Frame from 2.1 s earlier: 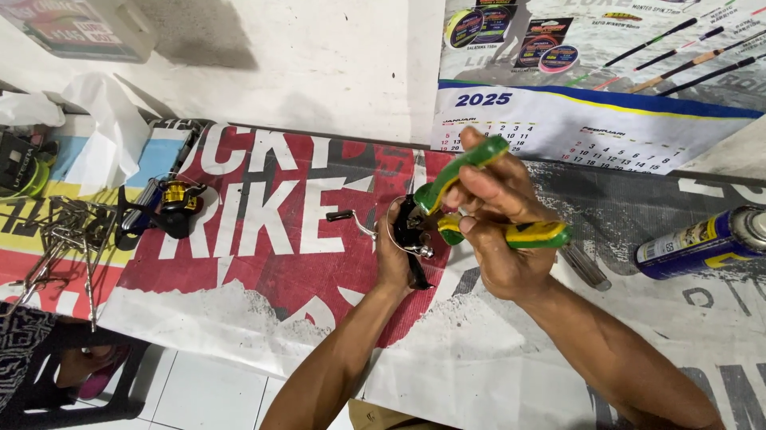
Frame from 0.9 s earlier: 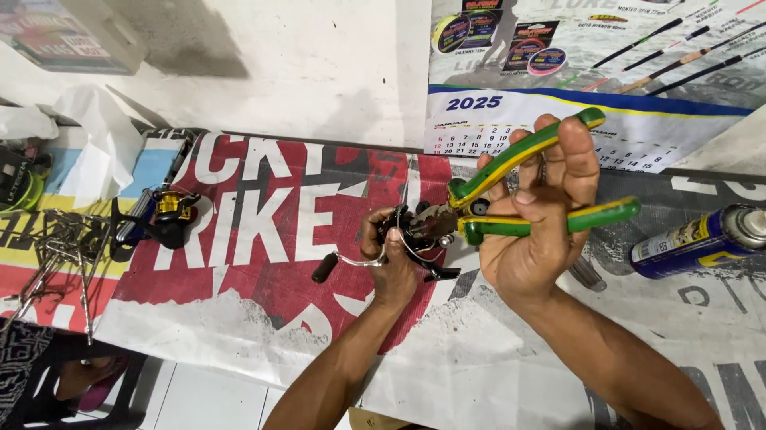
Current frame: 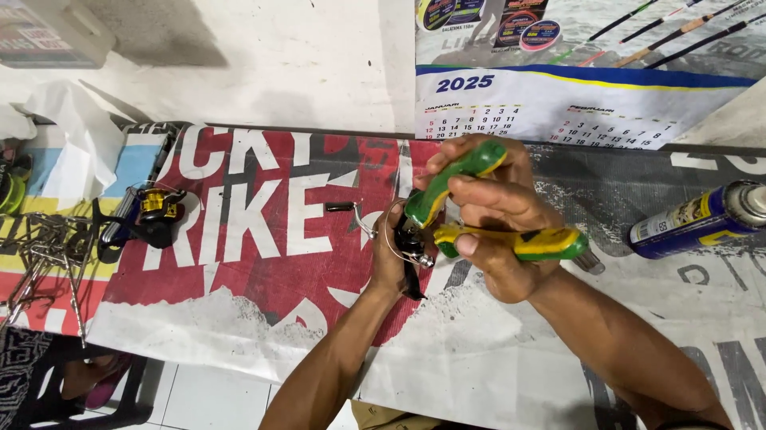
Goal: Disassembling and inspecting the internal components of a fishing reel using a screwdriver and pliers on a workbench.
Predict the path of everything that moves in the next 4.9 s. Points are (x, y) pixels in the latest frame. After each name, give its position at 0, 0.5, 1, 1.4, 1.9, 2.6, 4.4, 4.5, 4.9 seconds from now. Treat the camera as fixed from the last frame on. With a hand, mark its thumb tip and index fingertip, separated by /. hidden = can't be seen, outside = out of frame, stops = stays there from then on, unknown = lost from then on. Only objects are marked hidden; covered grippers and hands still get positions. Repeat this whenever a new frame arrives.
black fishing reel with silver crank: (408, 239) (407, 234) (407, 233) (410, 232) (411, 236) (412, 239) (407, 223) (410, 217) (425, 222)
green and yellow pliers: (476, 213) (479, 219) (480, 213) (490, 208) (513, 202) (516, 206) hidden hidden outside
left hand: (397, 203)/(422, 212) (392, 204)/(413, 208) (390, 205)/(411, 210) (389, 211)/(412, 205) (388, 219)/(401, 214) (387, 222)/(398, 214) (391, 198)/(412, 198) (391, 195)/(417, 191) (410, 206)/(419, 205)
right hand: (461, 231)/(457, 188) (466, 236)/(466, 197) (464, 230)/(467, 181) (479, 220)/(486, 178) (513, 210)/(544, 162) (512, 220)/(549, 151) (743, 229)/(765, 213) unknown

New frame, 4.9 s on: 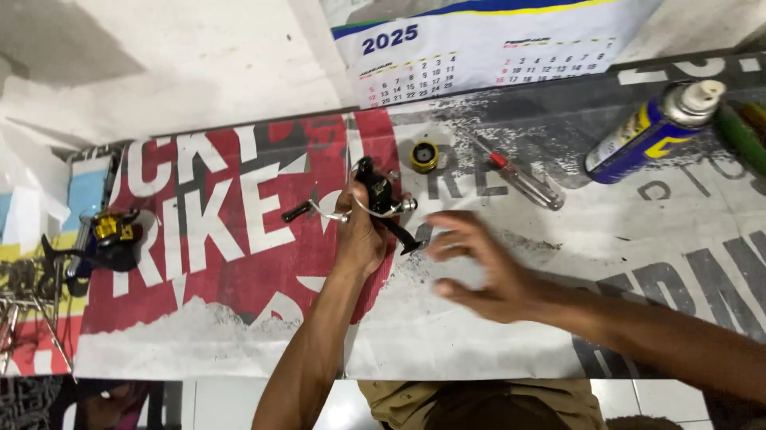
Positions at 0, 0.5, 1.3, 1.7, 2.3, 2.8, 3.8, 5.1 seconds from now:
black fishing reel with silver crank: (378, 197) (387, 205) (394, 212) (457, 203) (426, 228) (447, 222) (454, 228) (462, 216)
left hand: (359, 183)/(370, 181) (365, 199)/(390, 185) (366, 190)/(404, 191) (403, 171)/(481, 175) (393, 250)/(377, 211) (421, 286)/(402, 296) (393, 270)/(392, 256) (414, 276)/(416, 273)
right hand: (439, 294)/(438, 219) (402, 312)/(400, 287) (456, 307)/(421, 283) (563, 316)/(476, 293) (457, 314)/(487, 317) (465, 293)/(494, 305) (467, 337)/(494, 318) (473, 318)/(492, 312)

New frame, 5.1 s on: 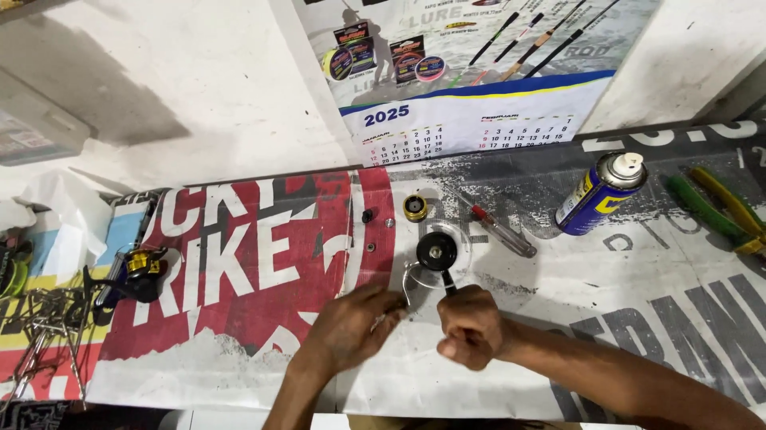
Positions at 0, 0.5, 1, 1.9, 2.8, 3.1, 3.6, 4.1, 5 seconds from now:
black fishing reel with silver crank: (436, 253) (432, 247) (411, 264) (402, 263) (417, 269) (427, 256) (424, 258) (418, 264) (418, 266)
left hand: (394, 306)/(396, 303) (382, 297)/(376, 293) (386, 312)/(379, 296) (383, 302)/(378, 283) (362, 281)/(356, 275) (390, 323)/(387, 318) (377, 304)/(378, 290) (365, 292)/(359, 276) (368, 298)/(364, 287)
right hand: (443, 344)/(463, 342) (447, 314)/(441, 294) (420, 299)/(420, 250) (417, 287)/(412, 275) (437, 334)/(446, 345) (438, 306)/(453, 323) (427, 323)/(456, 333) (423, 345)/(457, 345) (425, 350)/(459, 350)

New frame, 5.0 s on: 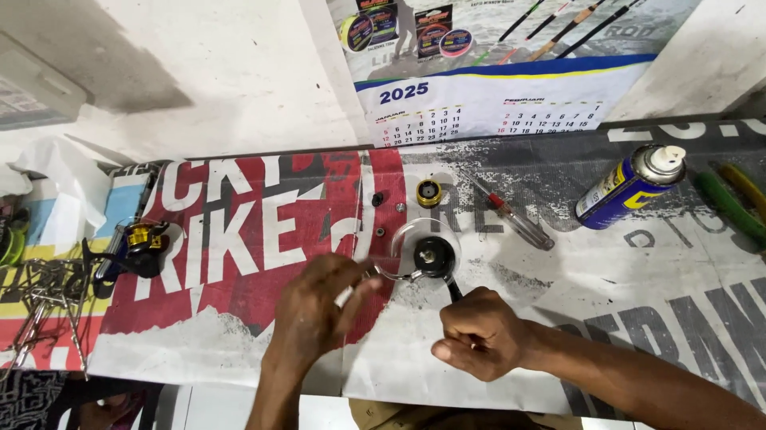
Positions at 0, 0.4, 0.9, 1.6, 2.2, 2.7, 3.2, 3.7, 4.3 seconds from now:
black fishing reel with silver crank: (433, 258) (437, 256) (437, 261) (442, 258) (438, 259) (438, 260) (443, 265) (449, 247) (436, 259)
left hand: (381, 289)/(376, 277) (390, 300)/(386, 286) (378, 282)/(379, 263) (387, 287)/(381, 266) (376, 286)/(375, 266) (375, 274)/(372, 259) (380, 277)/(387, 259) (398, 299)/(398, 285) (378, 265)/(374, 250)
right hand: (438, 346)/(472, 347) (435, 340)/(471, 344) (429, 364)/(466, 348) (436, 364)/(470, 344) (435, 363)/(470, 345) (439, 363)/(472, 348) (448, 368)/(476, 353) (438, 342)/(466, 342) (444, 357)/(477, 344)

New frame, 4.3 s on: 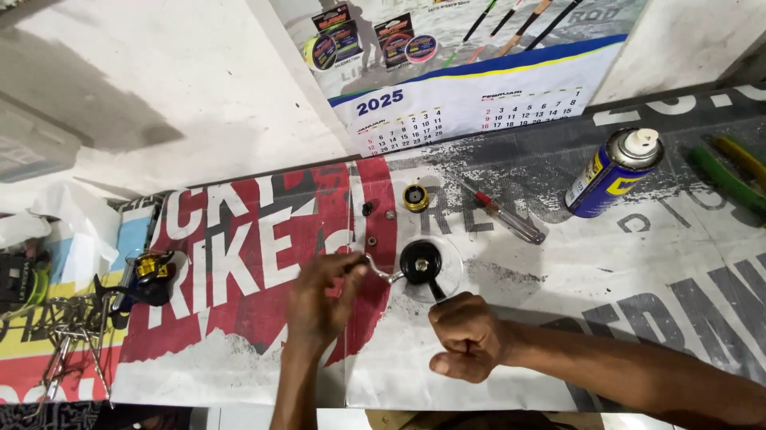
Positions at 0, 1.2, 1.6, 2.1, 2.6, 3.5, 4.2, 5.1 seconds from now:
black fishing reel with silver crank: (420, 263) (428, 249) (428, 248) (426, 257) (419, 273) (427, 256) (426, 264) (428, 257)
left hand: (365, 274)/(360, 259) (378, 291)/(375, 278) (379, 296)/(376, 285) (383, 303)/(366, 275) (411, 297)/(417, 258) (415, 286)/(402, 235) (366, 263)/(360, 239) (364, 255)/(367, 273)
right hand: (432, 360)/(467, 345) (429, 334)/(461, 328) (429, 334)/(461, 328) (435, 349)/(467, 340) (441, 368)/(469, 355) (441, 340)/(471, 341) (431, 350)/(470, 345) (442, 341)/(472, 340)

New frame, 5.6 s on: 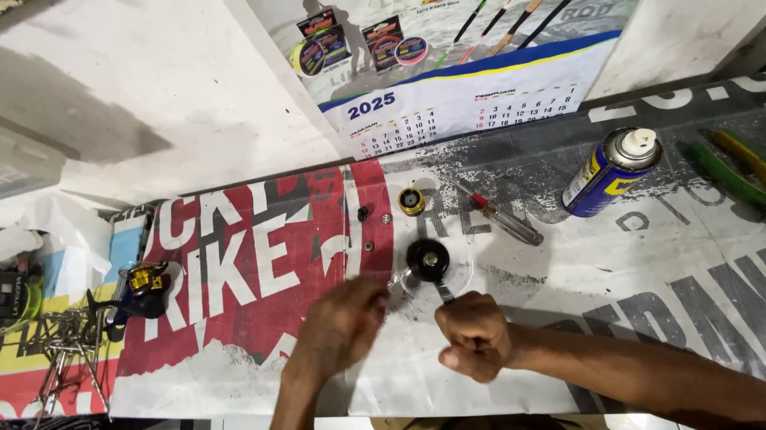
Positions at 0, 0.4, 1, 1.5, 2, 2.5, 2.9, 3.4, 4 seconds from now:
black fishing reel with silver crank: (427, 260) (426, 257) (415, 269) (414, 283) (419, 273) (416, 278) (415, 278) (424, 258) (432, 249)
left hand: (375, 301)/(379, 296) (380, 312)/(388, 303) (356, 290)/(353, 284) (352, 296)/(350, 284) (378, 325)/(380, 318) (362, 303)/(363, 298) (369, 319)/(367, 319) (388, 322)/(367, 308) (390, 324)/(387, 307)
right hand: (441, 351)/(469, 349) (433, 350)/(466, 347) (426, 358)/(465, 348) (428, 371)/(466, 360) (433, 356)/(466, 350) (441, 366)/(475, 357) (451, 380)/(479, 361) (446, 344)/(475, 338) (447, 334)/(476, 332)

